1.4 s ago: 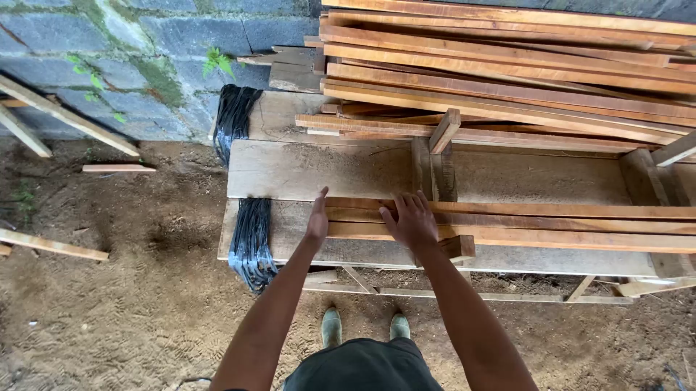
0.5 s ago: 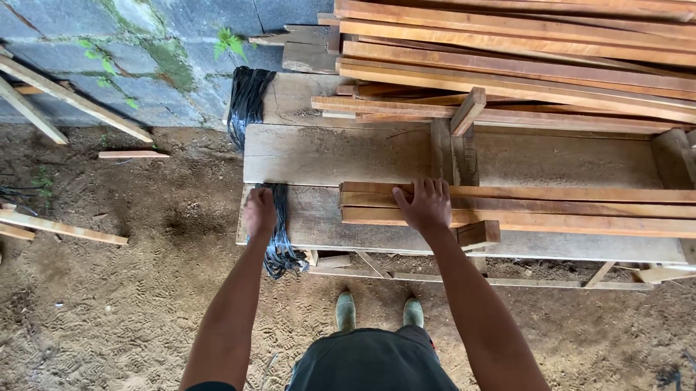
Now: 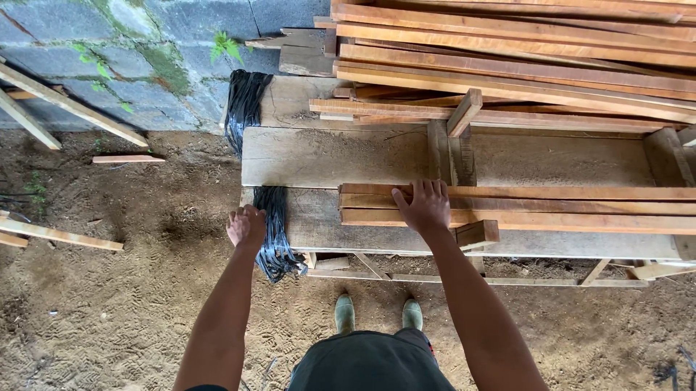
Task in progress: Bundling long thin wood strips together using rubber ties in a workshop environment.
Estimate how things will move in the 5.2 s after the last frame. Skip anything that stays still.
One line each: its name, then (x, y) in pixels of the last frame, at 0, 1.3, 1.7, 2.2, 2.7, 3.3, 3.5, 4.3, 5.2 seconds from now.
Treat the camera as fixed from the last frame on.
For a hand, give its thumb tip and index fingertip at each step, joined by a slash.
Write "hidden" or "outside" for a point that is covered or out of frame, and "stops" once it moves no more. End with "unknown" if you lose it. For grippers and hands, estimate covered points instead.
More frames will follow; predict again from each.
black rubber tie: hidden (388, 165) (479, 171) (567, 196) (594, 183) (572, 166) (582, 166) (637, 157) (638, 152)
left hand: (262, 210)/(255, 216) (393, 160)/(384, 154) (488, 172)/(478, 154) (459, 152)/(469, 156) (402, 154)/(409, 152) (571, 164)/(565, 175) (579, 168)/(571, 175) (550, 140)/(546, 141) (539, 188)/(518, 180)
right hand: (396, 193)/(414, 187) (414, 192)/(413, 177) (496, 191)/(489, 201) (593, 201)/(590, 216) (598, 182)/(591, 197) (653, 134)/(638, 147) (625, 150)/(660, 133) (662, 162)/(655, 161) (637, 157)/(631, 154)

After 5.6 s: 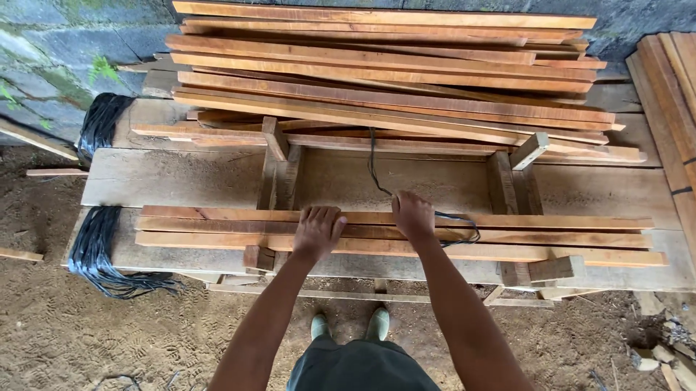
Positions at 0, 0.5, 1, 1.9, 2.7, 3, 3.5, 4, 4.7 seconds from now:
black rubber tie: (405, 202) (420, 212) (420, 214) (421, 212) (429, 213) (420, 213) (393, 210) (363, 214) (356, 234)
left hand: (345, 218)/(338, 211) (355, 259)/(341, 214) (340, 259)/(330, 215) (334, 260)/(333, 212) (340, 279)/(347, 266) (360, 262)/(358, 253) (356, 260)/(355, 255) (322, 270)/(324, 266) (301, 289)/(303, 288)
right hand: (395, 196)/(397, 197) (403, 206)/(409, 209) (402, 208)/(407, 211) (399, 205)/(400, 201) (383, 210)/(387, 215) (372, 209)/(368, 215) (364, 211)/(364, 216) (365, 208)/(376, 210) (357, 265)/(360, 266)

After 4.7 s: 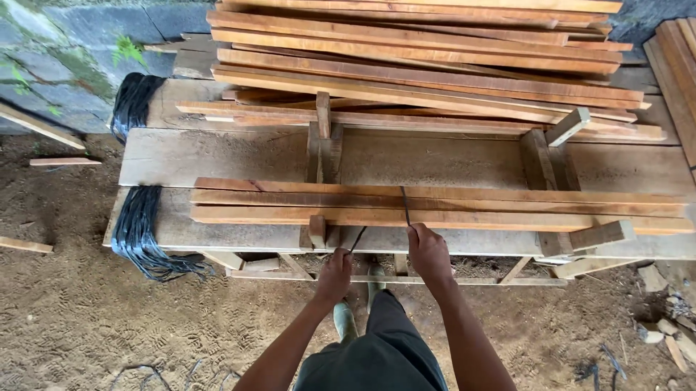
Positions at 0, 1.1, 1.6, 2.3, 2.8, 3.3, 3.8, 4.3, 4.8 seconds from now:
black rubber tie: (405, 202) (367, 202) (367, 183) (364, 176) (359, 185) (366, 181) (359, 184) (365, 183) (367, 175)
left hand: (349, 258)/(350, 257) (363, 208)/(354, 214) (360, 199)/(353, 206) (356, 176)/(348, 189) (356, 140)/(354, 154) (368, 166)/(372, 165) (355, 170)/(358, 165) (367, 162)/(368, 158) (373, 165)/(371, 162)
right hand: (411, 230)/(410, 232) (377, 171)/(378, 185) (381, 137)/(380, 153) (376, 123)/(374, 134) (375, 155)/(373, 163) (370, 122)/(367, 134) (381, 153)/(373, 151) (381, 159)/(385, 160) (378, 166)/(377, 165)

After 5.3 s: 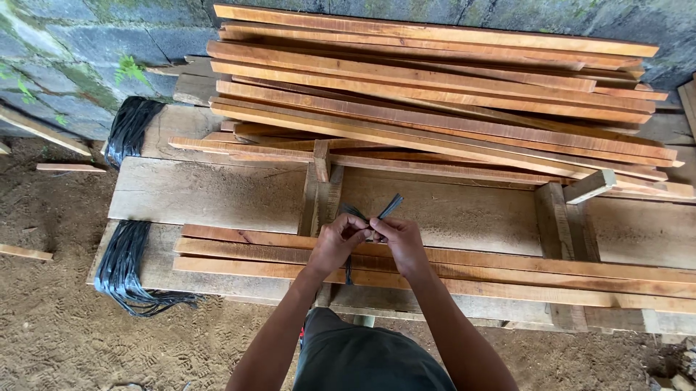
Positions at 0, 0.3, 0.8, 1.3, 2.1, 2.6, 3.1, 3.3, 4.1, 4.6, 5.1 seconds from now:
black rubber tie: (359, 236) (360, 236) (356, 250) (353, 247) (355, 238) (357, 238) (351, 243) (350, 243) (353, 237) stops
left hand: (364, 232)/(362, 226) (362, 233)/(366, 244) (358, 227)/(361, 240) (359, 229)/(366, 244) (358, 220)/(362, 229) (367, 225)/(367, 228) (360, 225)/(365, 226) (357, 221)/(365, 227) (360, 220)/(363, 224) (359, 222)/(362, 232) (340, 217)/(341, 230)
right hand: (371, 222)/(370, 225) (377, 218)/(377, 223) (374, 239)/(368, 242) (375, 232)/(367, 227) (369, 230)/(368, 225) (367, 216)/(372, 222) (367, 228)/(362, 218) (365, 227)/(363, 223) (364, 227)/(364, 216) (366, 226)/(369, 228) (367, 213)/(374, 221)

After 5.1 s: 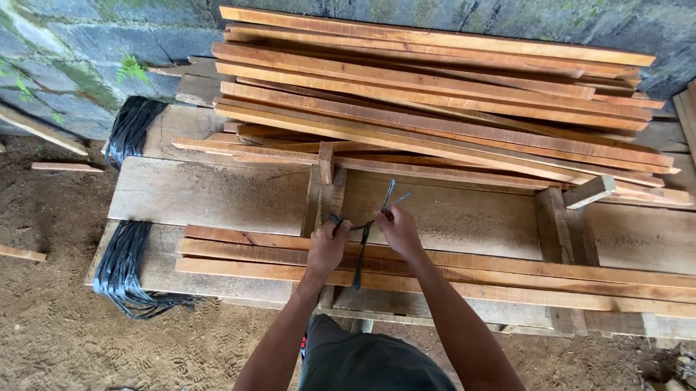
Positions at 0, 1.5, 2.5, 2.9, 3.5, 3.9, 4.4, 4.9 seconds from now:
black rubber tie: (363, 239) (358, 243) (353, 258) (356, 256) (352, 262) (351, 261) (350, 265) (349, 258)
left hand: (347, 218)/(347, 232) (343, 216)/(354, 227) (334, 247)/(331, 267) (346, 250)/(345, 249) (340, 264)/(344, 256) (363, 269)/(338, 244) (339, 249)/(342, 252) (349, 254)/(324, 235)
right hand: (374, 215)/(380, 223) (369, 207)/(358, 210) (359, 206)/(359, 214) (351, 207)/(351, 216) (347, 207)/(352, 223) (347, 204)/(348, 221) (347, 207)/(348, 219) (345, 211)/(347, 220)

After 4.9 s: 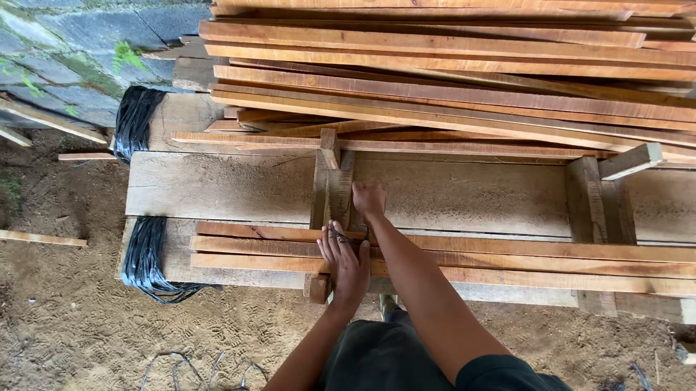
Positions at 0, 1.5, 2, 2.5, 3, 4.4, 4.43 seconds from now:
left hand: (366, 241)/(338, 222) (351, 224)/(354, 240) (359, 235)/(366, 257) (354, 221)/(357, 246) (357, 235)/(360, 257) (357, 222)/(360, 247) (358, 221)/(361, 246)

